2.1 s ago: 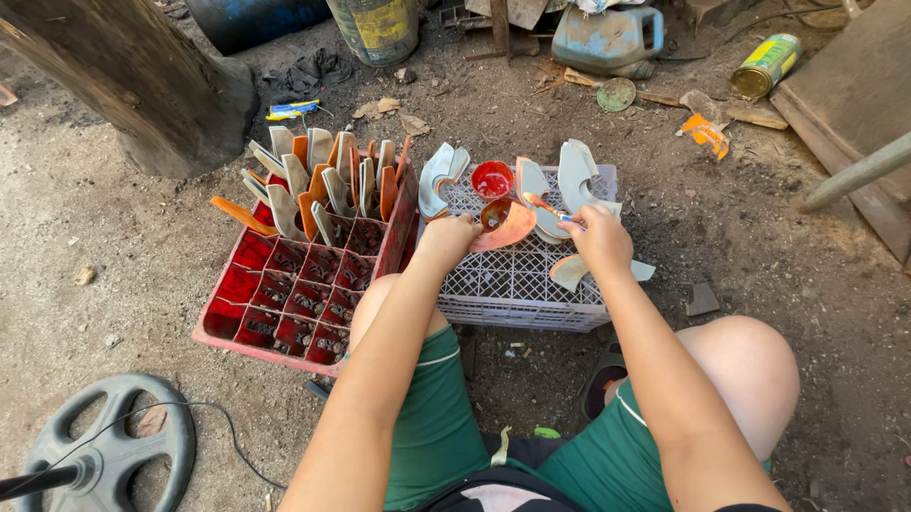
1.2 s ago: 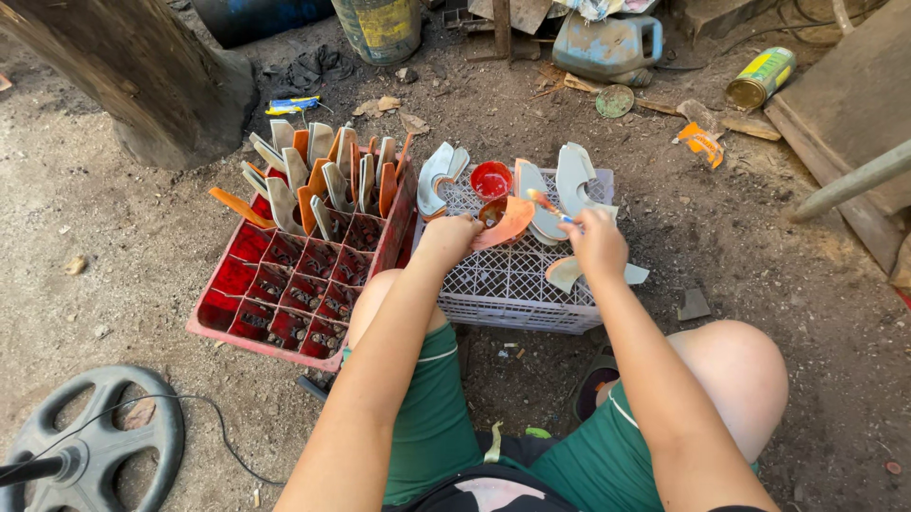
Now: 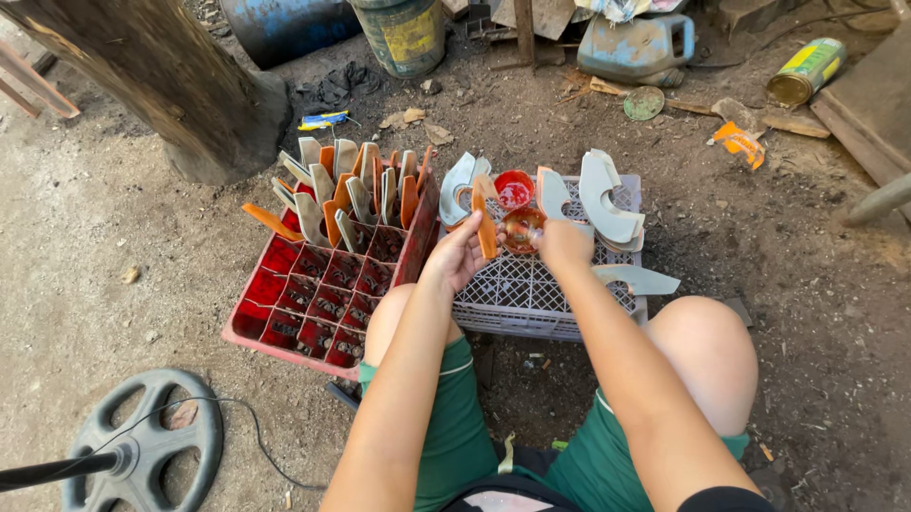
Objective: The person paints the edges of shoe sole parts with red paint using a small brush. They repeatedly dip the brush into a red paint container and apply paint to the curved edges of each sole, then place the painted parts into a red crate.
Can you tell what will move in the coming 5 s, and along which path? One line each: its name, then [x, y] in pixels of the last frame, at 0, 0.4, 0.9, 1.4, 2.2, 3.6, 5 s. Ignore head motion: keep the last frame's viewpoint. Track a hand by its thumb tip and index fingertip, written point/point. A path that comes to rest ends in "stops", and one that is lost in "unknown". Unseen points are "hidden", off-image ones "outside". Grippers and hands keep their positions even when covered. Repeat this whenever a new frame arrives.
orange curved sole piece: [484, 219] [485, 208] [502, 217] [500, 212] [503, 210] [492, 206] [403, 219]
blue and white toothbrush: [535, 235] [552, 198] [533, 221] [533, 217] [569, 188] [557, 195] [534, 238]
left hand: [475, 211]/[490, 217] [468, 206]/[493, 208] [490, 211]/[512, 219] [487, 209]/[509, 211] [485, 211]/[505, 215] [473, 208]/[501, 209] [399, 221]/[411, 209]
right hand: [535, 241]/[550, 237] [560, 220]/[574, 221] [538, 232]/[551, 233] [538, 230]/[550, 233] [570, 208]/[576, 222] [572, 207]/[581, 217] [474, 208]/[483, 200]

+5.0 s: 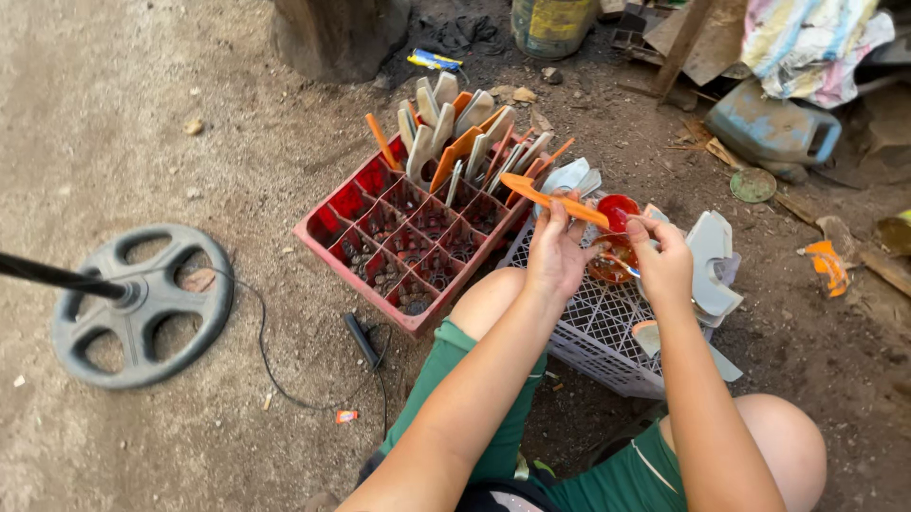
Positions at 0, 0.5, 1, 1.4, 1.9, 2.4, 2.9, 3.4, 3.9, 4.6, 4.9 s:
orange curved sole piece: [555, 202] [498, 173] [480, 162] [484, 167] [482, 168] [480, 182] stops
gray curved sole pieces: [716, 361] [716, 361] [716, 361] [716, 361] [716, 361] [716, 361] [657, 339] [710, 358] [629, 319] [611, 338] [599, 311]
left hand: [554, 202]/[564, 195] [479, 182]/[497, 169] [471, 171]/[507, 165] [470, 206]/[490, 209] [445, 230]/[443, 220] [454, 222]/[439, 205] [662, 268]/[660, 240] [643, 269]/[640, 252] [614, 331]/[604, 331] [611, 308]/[602, 262] [618, 256]/[600, 267]
right hand: [629, 225]/[635, 219] [510, 169]/[517, 153] [493, 149]/[499, 141] [482, 164]/[493, 155] [475, 177]/[486, 160] [584, 180]/[589, 166] [678, 360]/[681, 345] [677, 344]/[669, 328] [662, 337]/[684, 302] [631, 345]/[609, 347] [620, 325]/[602, 329]

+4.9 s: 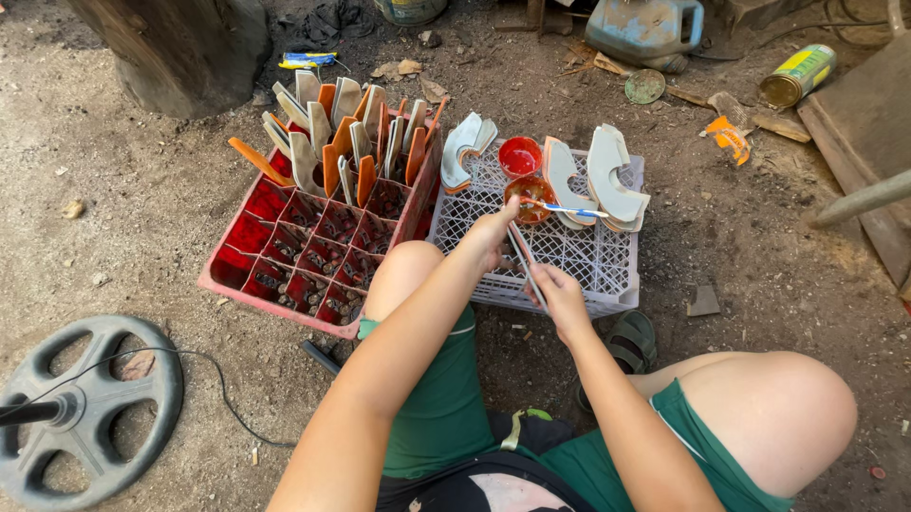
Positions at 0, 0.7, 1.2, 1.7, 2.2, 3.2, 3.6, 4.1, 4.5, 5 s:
gray curved sole pieces: [525, 259] [460, 211] [500, 204] [512, 189] [513, 184] [535, 197] [535, 205] [576, 169] [561, 171] [521, 169]
peach mottled sole piece: hidden [482, 247] [503, 254] stops
left hand: [517, 203]/[509, 219] [421, 169]/[427, 153] [462, 171]/[465, 158] [485, 159]/[485, 146] [478, 144]/[489, 139] [533, 161]/[512, 132] [540, 168]/[517, 129] [563, 221]/[556, 197] [555, 224]/[539, 188] [518, 217]/[501, 188]
right hand: [538, 267]/[527, 276] [481, 270]/[490, 235] [528, 254]/[528, 196] [532, 231]/[531, 196] [537, 233]/[530, 194] [531, 209]/[541, 174] [530, 205]/[538, 176] [592, 165]/[577, 143] [580, 160]/[565, 148] [569, 209]/[561, 206]

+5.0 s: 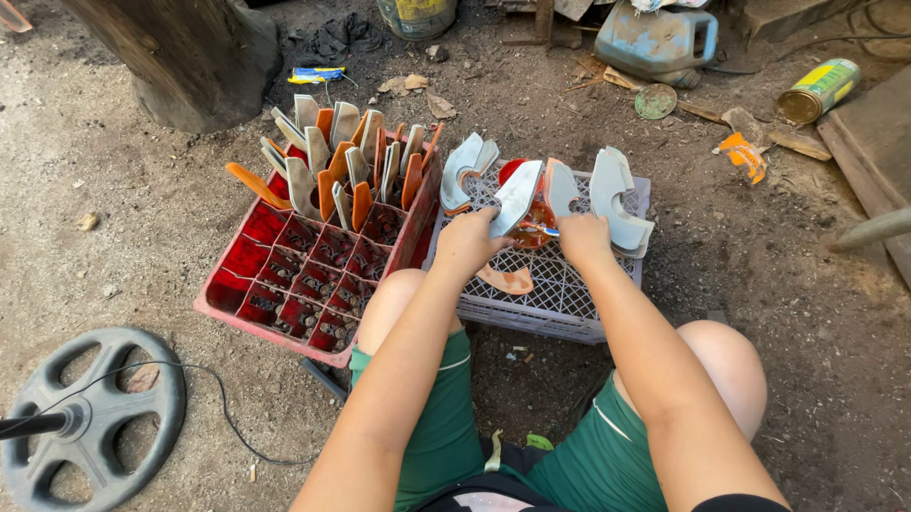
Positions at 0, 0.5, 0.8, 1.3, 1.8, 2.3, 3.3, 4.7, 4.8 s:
blue and white toothbrush: [548, 230] [542, 228] [543, 229] [577, 214] [568, 230] [578, 221] [552, 234] [587, 216] [586, 213]
gray curved sole pieces: [515, 198] [515, 199] [515, 201] [507, 200] [516, 199] [533, 204] [535, 199] [519, 187] [523, 189]
left hand: [512, 246]/[495, 215] [512, 245]/[495, 213] [508, 247]/[493, 219] [494, 238]/[485, 221] [487, 225]/[490, 218] [500, 235]/[504, 219] [506, 233]/[510, 212] [506, 227]/[492, 189] [505, 229]/[496, 195]
right hand: [568, 233]/[561, 229] [557, 243]/[561, 236] [562, 235]/[560, 225] [602, 237]/[602, 218] [579, 245]/[585, 236] [579, 246]/[579, 235] [566, 248]/[566, 236] [592, 233]/[593, 244] [587, 228]/[587, 234]

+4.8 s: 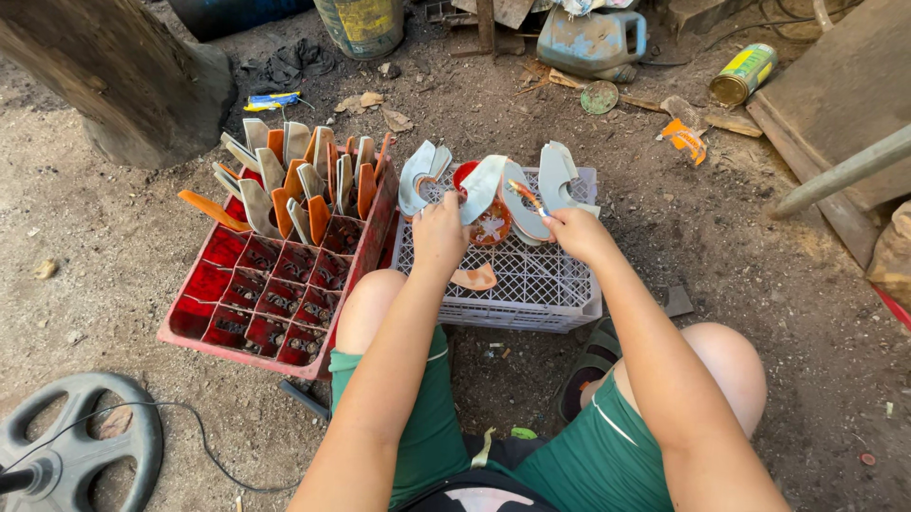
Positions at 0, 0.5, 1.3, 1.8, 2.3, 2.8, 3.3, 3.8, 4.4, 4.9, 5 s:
blue and white toothbrush: [534, 203] [544, 172] [503, 197] [525, 178] [504, 198] [519, 187] [532, 179] [518, 182] [535, 169] [528, 172] [522, 177]
left hand: [468, 230]/[455, 198] [473, 206]/[464, 214] [441, 185]/[471, 199] [452, 186]/[474, 205] [443, 184]/[468, 200] [447, 184]/[476, 205] [441, 183]/[469, 192] [442, 181]/[475, 199] [446, 185]/[477, 199] stops
right hand: [546, 221]/[548, 227] [561, 200]/[546, 197] [518, 207]/[527, 224] [527, 200]/[532, 216] [522, 206]/[534, 221] [539, 200]/[551, 212] [543, 194]/[543, 218] [533, 199]/[547, 213] [550, 188]/[560, 203] [542, 185]/[545, 184] [526, 194]/[533, 197]

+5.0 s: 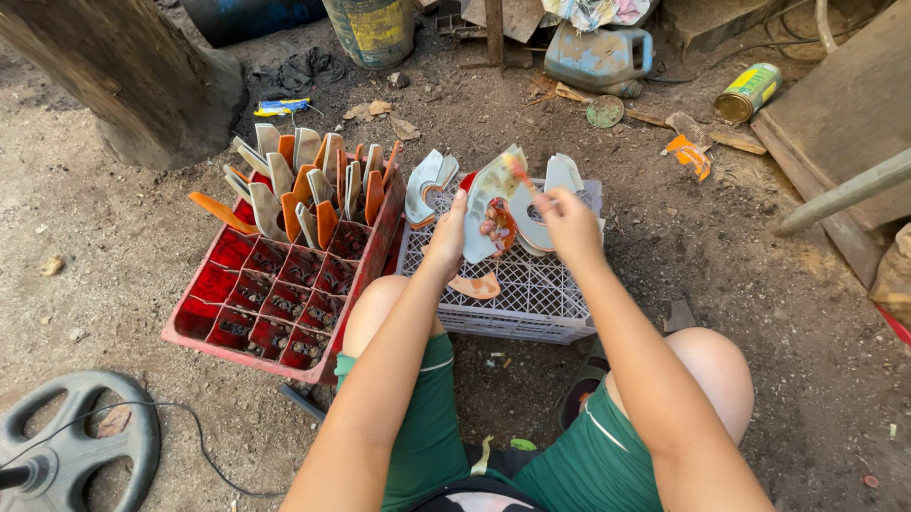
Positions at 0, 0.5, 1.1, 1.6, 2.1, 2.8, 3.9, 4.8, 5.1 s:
blue and white toothbrush: [528, 183] [503, 206] [503, 209] [557, 171] [589, 178] [553, 179] [574, 175] [506, 236] [506, 237]
gray curved sole pieces: [483, 196] [477, 195] [477, 196] [484, 192] [472, 182] [482, 186] [542, 228] [479, 203] [477, 209]
left hand: [458, 190]/[484, 209] [455, 188]/[482, 206] [454, 190]/[480, 209] [455, 191]/[483, 201] [453, 192]/[484, 186] [469, 191]/[501, 186] [486, 248]/[518, 214] [447, 235]/[454, 220] [445, 233]/[449, 226]
right hand: [532, 200]/[539, 204] [520, 212]/[526, 208] [523, 219]/[531, 213] [565, 188]/[569, 191] [596, 182]/[555, 204] [518, 208]/[522, 212] [562, 211]/[561, 216] [522, 239]/[521, 238] [515, 244]/[519, 239]

